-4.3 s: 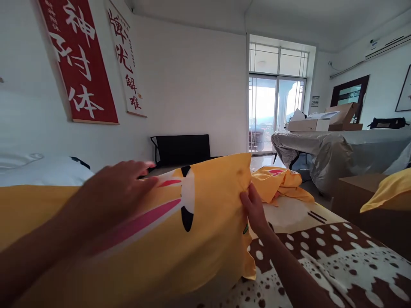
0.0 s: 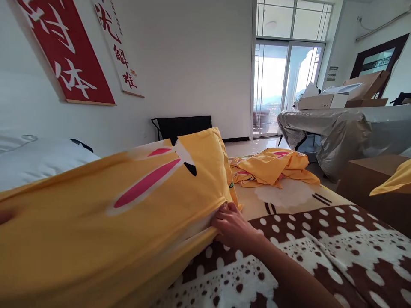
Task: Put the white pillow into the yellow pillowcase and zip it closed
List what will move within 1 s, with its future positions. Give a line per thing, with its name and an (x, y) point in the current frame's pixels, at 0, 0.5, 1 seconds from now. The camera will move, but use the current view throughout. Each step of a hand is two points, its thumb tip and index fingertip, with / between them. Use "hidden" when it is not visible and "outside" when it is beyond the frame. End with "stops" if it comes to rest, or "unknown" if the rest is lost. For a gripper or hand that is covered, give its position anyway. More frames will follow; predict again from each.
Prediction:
white pillow: (196, 228) (199, 226) (213, 217)
right hand: (213, 235)/(214, 231) (222, 216)/(222, 221) (223, 223)/(222, 224)

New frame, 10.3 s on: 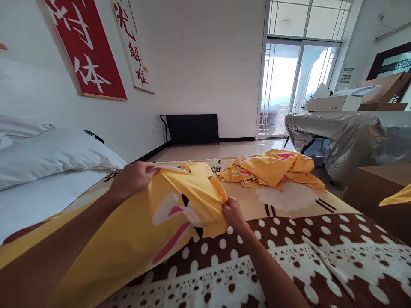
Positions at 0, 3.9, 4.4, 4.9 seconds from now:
yellow pillowcase with rabbit print: (145, 227) hidden (174, 173) (97, 105)
white pillow: hidden hidden (189, 157) (154, 135)

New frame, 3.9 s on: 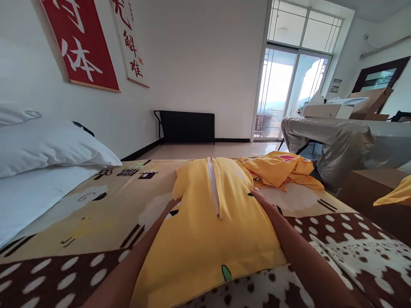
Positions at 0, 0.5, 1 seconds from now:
yellow pillowcase with rabbit print: hidden (201, 169) (180, 88)
white pillow: hidden (216, 153) (232, 124)

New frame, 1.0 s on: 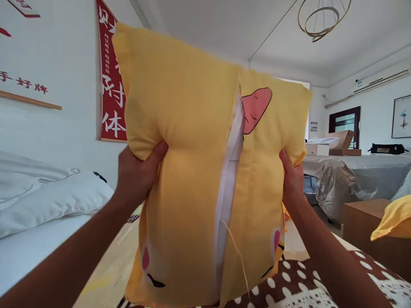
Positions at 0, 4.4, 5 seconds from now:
yellow pillowcase with rabbit print: (205, 171) outside (183, 260)
white pillow: (228, 184) (189, 258) (184, 273)
left hand: (168, 142)/(159, 140) (144, 247)/(140, 247) (267, 290)/(258, 295)
right hand: (282, 151)/(283, 146) (264, 235)/(269, 238) (235, 251)/(230, 241)

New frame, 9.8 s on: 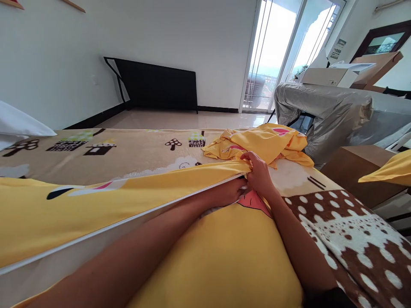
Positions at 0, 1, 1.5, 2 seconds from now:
yellow pillowcase with rabbit print: (154, 210) (144, 209) (149, 207) (152, 203)
white pillow: (96, 248) (82, 255) (89, 249) (82, 242)
left hand: (251, 187)/(253, 189) (245, 182)/(252, 177) (250, 184)/(255, 178) unknown

